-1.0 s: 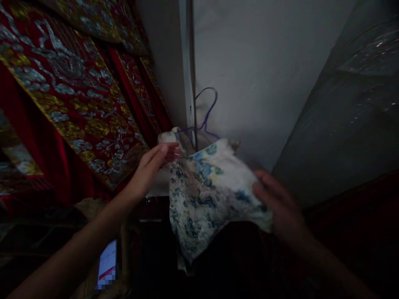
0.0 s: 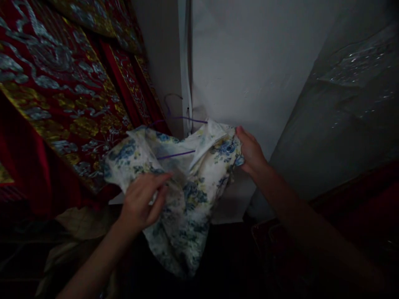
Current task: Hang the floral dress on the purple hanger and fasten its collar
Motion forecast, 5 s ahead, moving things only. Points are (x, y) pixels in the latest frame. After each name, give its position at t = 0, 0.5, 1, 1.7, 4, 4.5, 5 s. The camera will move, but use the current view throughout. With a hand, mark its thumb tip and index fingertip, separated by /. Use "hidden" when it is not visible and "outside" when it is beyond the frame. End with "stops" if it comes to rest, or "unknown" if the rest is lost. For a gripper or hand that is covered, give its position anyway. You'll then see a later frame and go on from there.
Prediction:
white and blue floral dress: (181, 189) (210, 195) (182, 185) (197, 188) (205, 192) (207, 220) (211, 241)
purple wire hanger: (173, 136) (216, 151) (178, 134) (186, 148) stops
left hand: (163, 186)/(172, 170) (203, 209)/(204, 209) (187, 205)/(187, 208) (202, 227)/(201, 227) (159, 197)/(160, 202) (178, 202)/(181, 212) (203, 225)/(202, 200)
right hand: (235, 123)/(230, 132) (274, 160)/(264, 163) (241, 123)/(236, 131) (213, 220)/(211, 222) (195, 224)/(194, 242) (213, 225)/(214, 220) (207, 226)/(205, 221)

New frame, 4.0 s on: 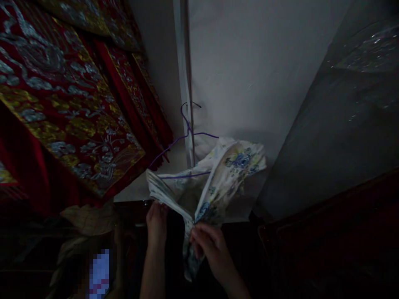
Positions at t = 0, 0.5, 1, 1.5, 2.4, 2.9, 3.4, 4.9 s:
white and blue floral dress: (206, 191) (207, 221) (211, 243) (185, 204) (199, 210) (203, 190) (191, 191) (184, 190)
purple wire hanger: (189, 153) (189, 153) (189, 153) (189, 153) (202, 152) (193, 145) (188, 146) (207, 143)
left hand: (159, 196)/(161, 201) (176, 202)/(180, 211) (201, 226)/(202, 200) (155, 222)/(159, 228) (162, 160)/(166, 154) (153, 142)/(147, 144) (151, 145)/(145, 155) (157, 175)/(172, 178)
right hand: (193, 225)/(193, 243) (213, 226)/(215, 220) (206, 227)/(205, 221) (202, 154)/(202, 155) (233, 172)/(233, 147) unknown

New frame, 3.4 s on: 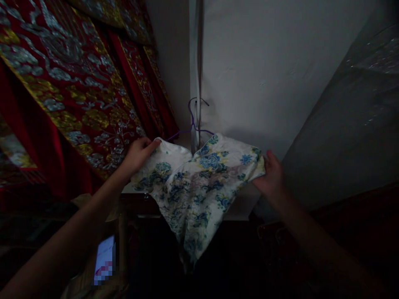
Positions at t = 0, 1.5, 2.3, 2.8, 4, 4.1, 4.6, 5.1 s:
white and blue floral dress: (196, 187) (190, 186) (188, 176) (192, 190) (185, 189) (187, 189) (194, 186) (201, 187)
purple wire hanger: (195, 143) (215, 141) (213, 126) (201, 146) stops
left hand: (159, 141)/(152, 149) (164, 169)/(178, 173) (175, 194)/(177, 191) (184, 220)/(179, 212) unknown
right hand: (260, 144)/(243, 153) (233, 169)/(243, 144) (235, 152)/(242, 134) (231, 214)/(227, 198) (208, 222)/(211, 243) (206, 222)/(207, 243) (210, 212)/(210, 230) (238, 125)/(237, 145)

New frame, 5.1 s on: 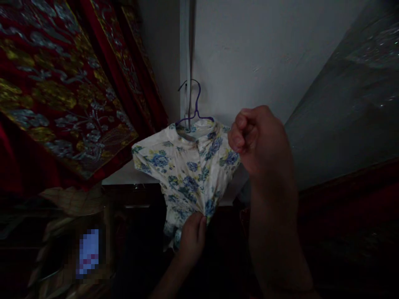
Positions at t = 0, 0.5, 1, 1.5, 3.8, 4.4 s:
white and blue floral dress: (190, 176) (188, 178) (186, 179) (186, 182) (191, 202) (202, 234)
left hand: (204, 215)/(207, 227) (190, 164)/(191, 150) (191, 145)/(192, 147) (183, 140)/(184, 144) (176, 173)/(180, 179) (186, 202)/(193, 208)
right hand: (231, 108)/(230, 131) (192, 149)/(195, 154) (192, 138)/(190, 156) (190, 147)/(189, 160) (193, 209)/(194, 223) (195, 207)/(194, 203)

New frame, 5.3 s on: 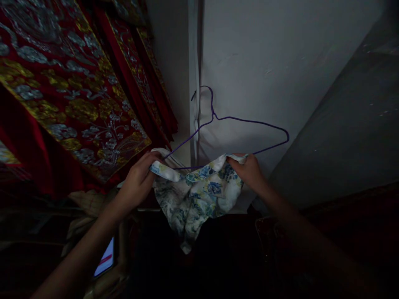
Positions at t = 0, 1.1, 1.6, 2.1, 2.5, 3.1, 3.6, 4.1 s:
white and blue floral dress: (195, 195) (202, 184) (206, 183) (189, 229) (158, 236) (192, 175) (203, 173) (200, 172)
purple wire hanger: (218, 140) (218, 140) (218, 140) (179, 173) (155, 207) (195, 131) (178, 136) (178, 136)
left hand: (157, 169)/(165, 166) (165, 133)/(167, 133) (167, 136)/(168, 124) (192, 156)/(196, 159) (167, 186)/(163, 187) (189, 180)/(196, 166) (197, 212)/(199, 210) (199, 224)/(196, 222)

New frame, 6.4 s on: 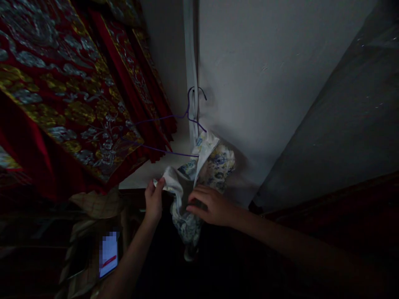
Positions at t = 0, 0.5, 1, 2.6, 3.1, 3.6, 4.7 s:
white and blue floral dress: (196, 183) (195, 209) (196, 207) (193, 198) (209, 169) (194, 177) (174, 198)
purple wire hanger: (178, 135) (178, 135) (178, 135) (204, 137) (199, 130) (193, 130) (201, 155)
left hand: (165, 178)/(162, 183) (180, 190)/(188, 172) (190, 213)/(191, 216) (161, 144)/(168, 142) (153, 135)/(156, 134) (154, 142)/(157, 140) unknown
right hand: (187, 206)/(188, 205) (188, 193)/(187, 193) (203, 166)/(192, 145) (232, 164)/(226, 135) (249, 121)/(243, 126) (245, 140)/(225, 151) (222, 175)/(234, 141)

